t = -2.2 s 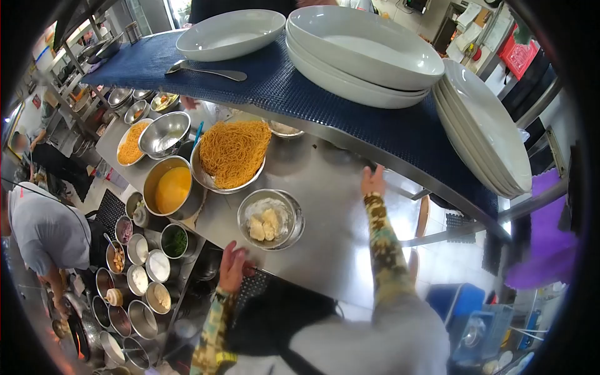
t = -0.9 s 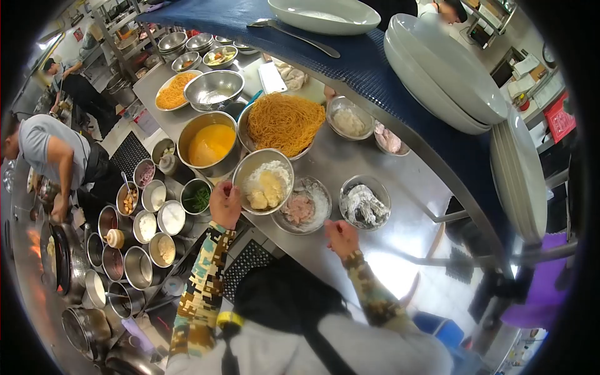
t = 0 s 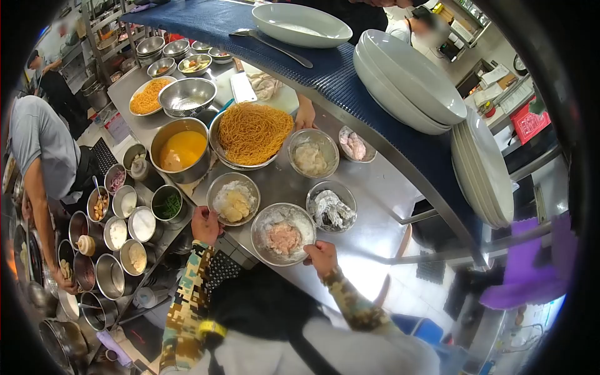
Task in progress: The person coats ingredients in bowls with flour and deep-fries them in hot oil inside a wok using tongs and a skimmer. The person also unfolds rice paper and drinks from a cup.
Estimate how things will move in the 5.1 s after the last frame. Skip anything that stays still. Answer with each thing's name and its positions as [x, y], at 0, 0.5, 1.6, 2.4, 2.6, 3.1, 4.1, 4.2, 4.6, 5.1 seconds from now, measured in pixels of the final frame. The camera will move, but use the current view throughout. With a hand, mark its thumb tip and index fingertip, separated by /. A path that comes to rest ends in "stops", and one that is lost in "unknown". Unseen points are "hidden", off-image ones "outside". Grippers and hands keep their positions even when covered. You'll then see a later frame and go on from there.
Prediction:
steel bowl with flour for yellow battered pieces: [233, 199] [233, 198] [233, 198] [233, 198] [233, 198] [235, 198] [239, 197] [243, 198] [209, 227] [129, 350]
steel bowl of pink meat in flour: [283, 234] [252, 241] [215, 259] [161, 298] [147, 329] outside [180, 305] [197, 285] [208, 270] [224, 249]
steel bowl of pale white food pieces: [312, 154] [312, 154] [334, 125] [320, 153] hidden hidden [305, 164] stops
left hand: [213, 209]/[213, 212] [225, 250]/[222, 254] [195, 271]/[193, 278] [163, 314]/[165, 319] [161, 336]/[164, 338] outside [174, 309]/[174, 317] [185, 291]/[185, 298] [225, 245]/[222, 244] [140, 346]/[134, 340]
right hand: [306, 248]/[303, 249] [280, 249]/[279, 253] [347, 136]/[348, 136] [348, 169]/[347, 158] [294, 137]/[297, 131] outside [257, 203]/[258, 203] [264, 208]/[264, 209] [237, 233]/[239, 230] [134, 339]/[138, 334]

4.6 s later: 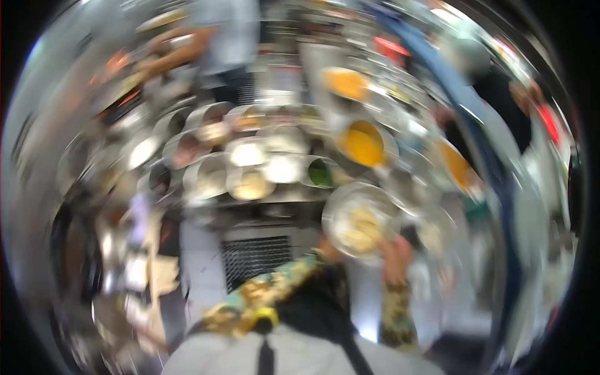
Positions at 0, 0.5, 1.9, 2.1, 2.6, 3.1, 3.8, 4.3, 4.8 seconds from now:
steel bowl with flour for yellow battered pieces: [361, 220] [184, 244] [103, 262] [95, 266] [74, 254] [74, 230] [75, 238] [71, 245] [74, 237]
steel bowl of pink meat in flour: [346, 247] [374, 242] stops
metal tongs: hidden hidden [112, 371] [83, 362] hidden [40, 272] [46, 280] [26, 258] [25, 250]
left hand: [341, 240]/[338, 238] [179, 245]/[177, 236] outside [109, 373]/outside [55, 300]/[54, 300] [58, 289]/[57, 294] [67, 293]/[67, 298] [63, 272]/[61, 274] [55, 270]/[55, 273]
right hand: [381, 241]/[380, 241] [207, 243]/[214, 242] [108, 252]/[112, 253] [101, 254]/[105, 254] [81, 242]/[86, 242] [84, 218]/[88, 220] [83, 225]/[89, 226] [79, 231]/[84, 229] [84, 225]/[88, 225]

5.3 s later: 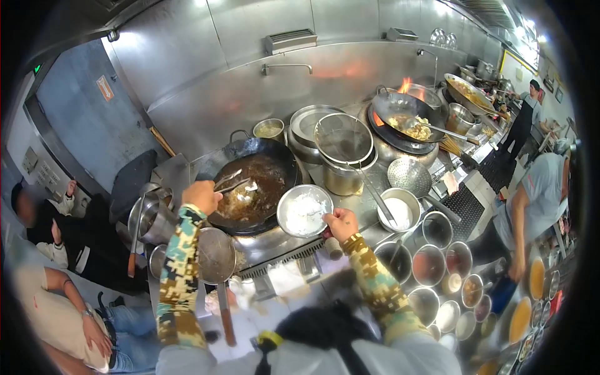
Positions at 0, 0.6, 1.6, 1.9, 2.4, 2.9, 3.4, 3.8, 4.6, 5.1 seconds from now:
steel bowl with flour for yellow battered pieces: [305, 211] [304, 210] [302, 293] [295, 312] hidden hidden hidden hidden hidden hidden
metal tongs: [231, 182] [274, 203] [166, 278] hidden hidden hidden hidden hidden hidden hidden
left hand: [221, 196]/[212, 192] [255, 216]/[250, 210] [162, 276]/[170, 276] [166, 266]/[183, 264] [350, 363]/[353, 360] outside outside outside stops
right hand: [325, 216]/[328, 223] [325, 211]/[329, 218] [315, 307]/[315, 305] [314, 328]/[312, 332] unknown

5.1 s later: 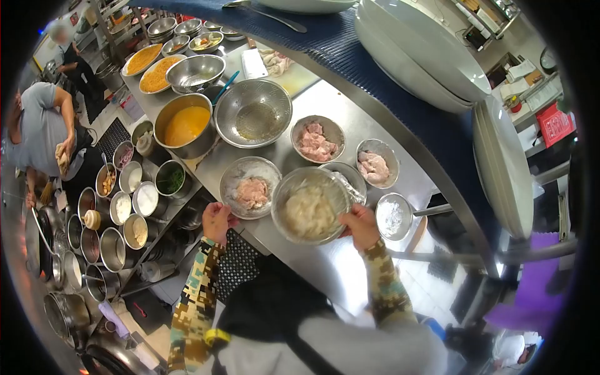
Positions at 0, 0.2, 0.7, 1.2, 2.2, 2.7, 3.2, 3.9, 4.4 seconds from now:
steel bowl of pale white food pieces: [310, 205] [305, 220] [305, 227] [297, 231] [293, 233] [298, 226] [193, 271] [126, 351] [139, 364]
left hand: [228, 204]/[226, 206] [228, 207]/[225, 210] [232, 219]/[233, 221] [239, 229]/[242, 231] [263, 239]/[264, 238] [270, 242]/[269, 240] [167, 326]/[165, 325] outside outside
right hand: [342, 216]/[337, 212] [333, 229]/[329, 225] [333, 236]/[329, 231] [322, 241]/[321, 238] [352, 209]/[349, 211] [334, 236]/[334, 233] [234, 267]/[232, 265] [125, 338]/[126, 339] [130, 352]/[132, 349]

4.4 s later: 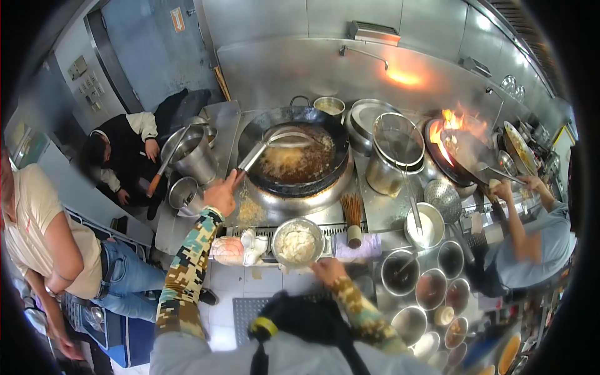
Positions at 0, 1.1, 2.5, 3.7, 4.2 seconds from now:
steel bowl of pale white food pieces: [298, 243] [298, 243] [292, 226] [191, 231] [195, 231]
wooden-handled mesh skimmer: [286, 150] [268, 156] [279, 162] stops
metal-handled wire strainer: [398, 139] [335, 142] [397, 141] [397, 134] [397, 134]
thin white sheet: hidden hidden hidden [304, 241] [288, 228]
left hand: [228, 198]/[232, 170] [212, 226]/[215, 203] [272, 233]/[271, 235] [179, 243]/[178, 246] [231, 228]/[236, 216]
right hand: [318, 262]/[318, 263] [341, 179]/[344, 184] [410, 196]/[406, 192] [306, 229]/[318, 233] [293, 228]/[294, 226]

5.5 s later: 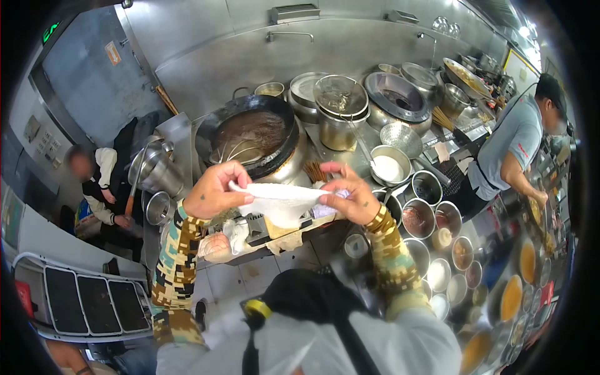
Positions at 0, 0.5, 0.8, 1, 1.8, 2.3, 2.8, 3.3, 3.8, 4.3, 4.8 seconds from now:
thin white sheet: [281, 200] [323, 203] [328, 186] [308, 187] [257, 153] [277, 142] [341, 145] [334, 164] [308, 165] [256, 190] [277, 227]
left hand: [252, 200]/[245, 188] [273, 200]/[274, 194] [307, 193]/[301, 180] [276, 187]/[276, 181] [222, 152]/[226, 149] [228, 162]/[226, 155] [331, 185]/[322, 175] [315, 193]/[317, 184] [265, 184]/[267, 171] [240, 158]/[244, 155] [265, 198]/[272, 204]
right hand: [324, 200]/[322, 193] [308, 178]/[304, 170] [309, 155]/[311, 145] [328, 149]/[327, 144] [317, 115]/[317, 109] [328, 96]/[318, 92] [347, 108]/[338, 105] [360, 109]/[348, 104] [356, 110]/[342, 107] [331, 220]/[333, 213] [285, 211]/[275, 206]

